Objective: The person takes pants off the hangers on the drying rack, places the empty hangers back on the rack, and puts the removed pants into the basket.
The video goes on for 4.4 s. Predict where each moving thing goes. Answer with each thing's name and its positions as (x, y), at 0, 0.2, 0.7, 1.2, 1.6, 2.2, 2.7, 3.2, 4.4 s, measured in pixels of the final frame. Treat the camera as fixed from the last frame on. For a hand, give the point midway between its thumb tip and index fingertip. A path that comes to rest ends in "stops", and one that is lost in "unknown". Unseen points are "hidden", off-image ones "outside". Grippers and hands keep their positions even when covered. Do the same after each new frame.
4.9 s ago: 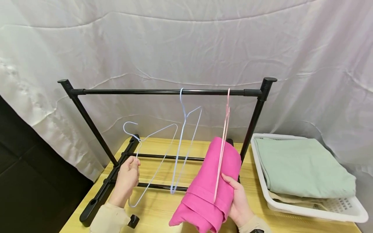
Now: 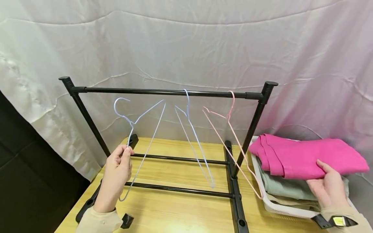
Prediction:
light blue wire hanger: hidden (134, 124) (137, 127) (137, 127) (137, 126) (133, 123) (131, 114) (133, 108) (137, 112)

